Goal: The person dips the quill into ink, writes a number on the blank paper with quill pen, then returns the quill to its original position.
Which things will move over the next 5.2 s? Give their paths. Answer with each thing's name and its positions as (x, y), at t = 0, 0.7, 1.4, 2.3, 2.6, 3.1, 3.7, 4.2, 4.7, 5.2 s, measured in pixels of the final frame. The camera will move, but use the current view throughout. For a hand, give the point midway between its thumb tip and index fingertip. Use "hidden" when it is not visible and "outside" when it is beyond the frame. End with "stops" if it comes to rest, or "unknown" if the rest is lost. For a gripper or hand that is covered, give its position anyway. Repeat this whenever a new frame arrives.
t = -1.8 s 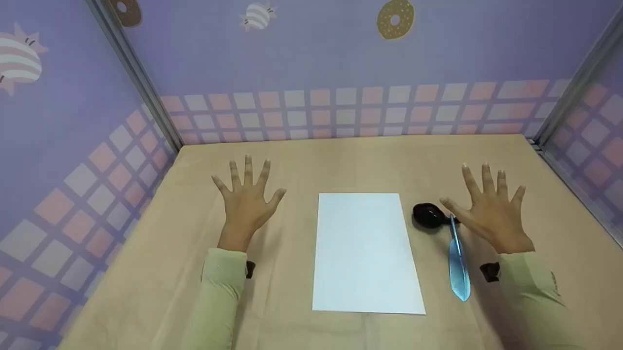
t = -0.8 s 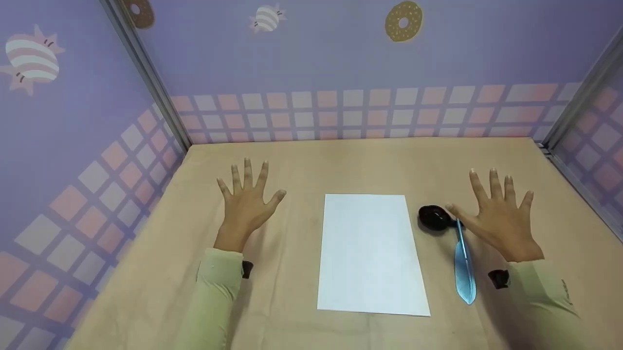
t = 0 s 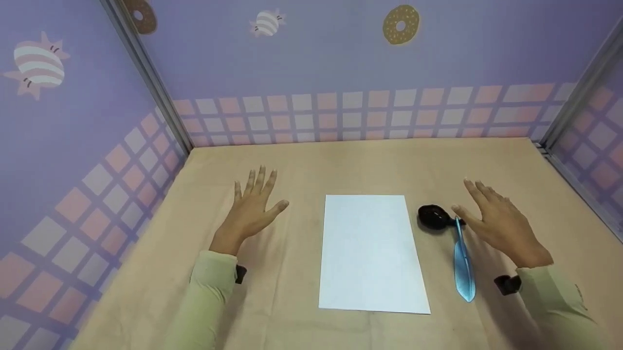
blue feather quill pen: (462, 261) (462, 261) (462, 261) (462, 261) (462, 261) (462, 261) (462, 261) (458, 260) (455, 257) (454, 250)
left hand: (279, 182) (305, 208) (321, 221) (324, 232) unknown
right hand: (456, 190) (460, 212) (463, 222) (461, 228) (461, 228) (456, 230) (453, 229) stops

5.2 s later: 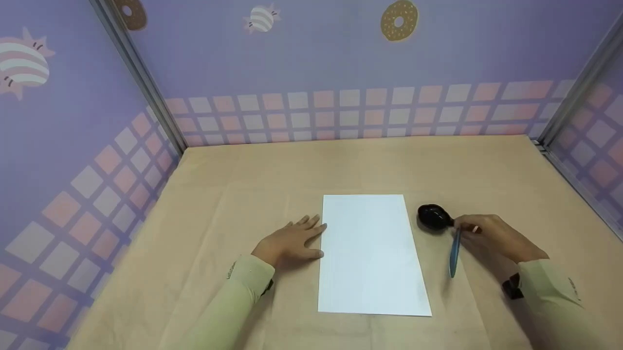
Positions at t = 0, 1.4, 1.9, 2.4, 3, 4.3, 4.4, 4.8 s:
blue feather quill pen: (455, 251) (470, 242) (477, 238) (501, 235) (503, 232) (508, 224) (505, 223) (496, 215)
right hand: (451, 229) (459, 225) (459, 224) (462, 220) (460, 221) (455, 216) (453, 217) (448, 216)

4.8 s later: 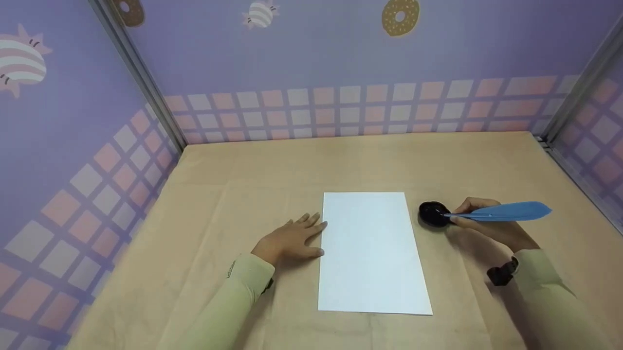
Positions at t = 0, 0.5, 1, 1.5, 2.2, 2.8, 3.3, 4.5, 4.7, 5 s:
blue feather quill pen: (498, 213) (487, 205) (481, 201) (477, 200) (473, 200) (476, 198) (481, 198) stops
right hand: (449, 214) (440, 212) (438, 211) (436, 211) (435, 213) (436, 211) stops

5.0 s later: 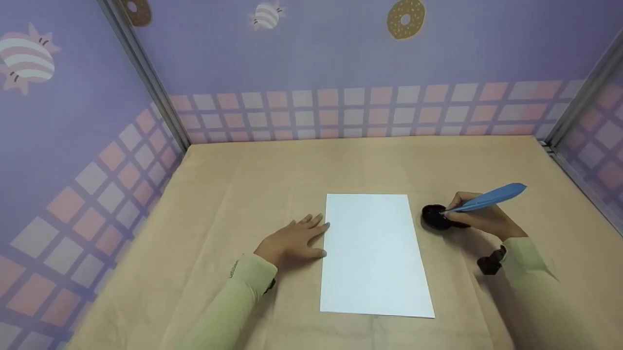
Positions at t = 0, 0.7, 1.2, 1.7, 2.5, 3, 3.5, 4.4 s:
blue feather quill pen: (486, 200) (475, 197) (469, 197) (461, 197) (437, 196) (429, 198) (423, 198) (414, 198)
right hand: (443, 211) (431, 206) (426, 206) (419, 206) (396, 204) (390, 205) (385, 204) (380, 201)

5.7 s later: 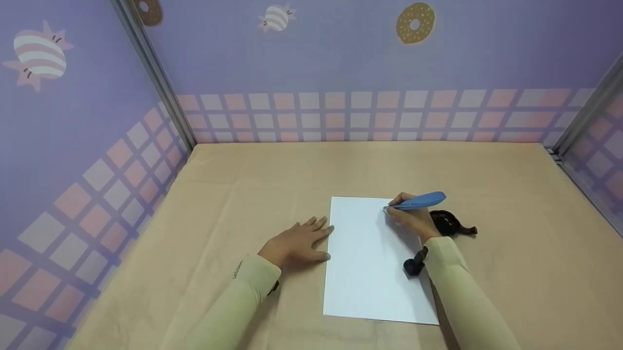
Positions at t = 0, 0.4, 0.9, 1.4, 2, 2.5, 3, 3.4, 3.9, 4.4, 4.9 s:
blue feather quill pen: (416, 202) (415, 203) (415, 203) (413, 204) (410, 205) (410, 206) (409, 206) (409, 207) stops
right hand: (385, 205) (384, 206) (383, 206) (382, 207) (380, 209) (379, 209) (378, 210) (377, 211) stops

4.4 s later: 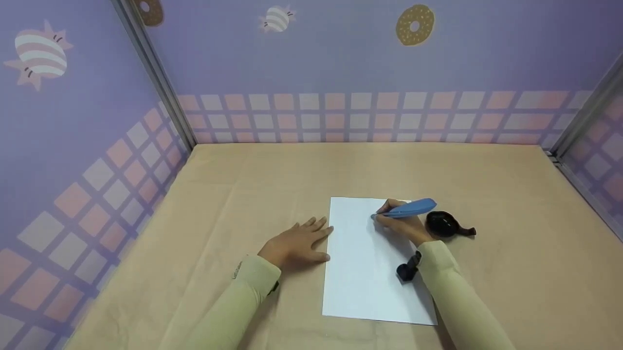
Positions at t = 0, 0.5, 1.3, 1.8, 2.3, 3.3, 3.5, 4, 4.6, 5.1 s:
blue feather quill pen: (405, 210) (404, 210) (402, 212) (401, 212) (399, 213) (394, 215) (394, 216) stops
right hand: (373, 214) (372, 214) (370, 216) (368, 217) (365, 219) (362, 222) (361, 223) (358, 224) (358, 226) (357, 229)

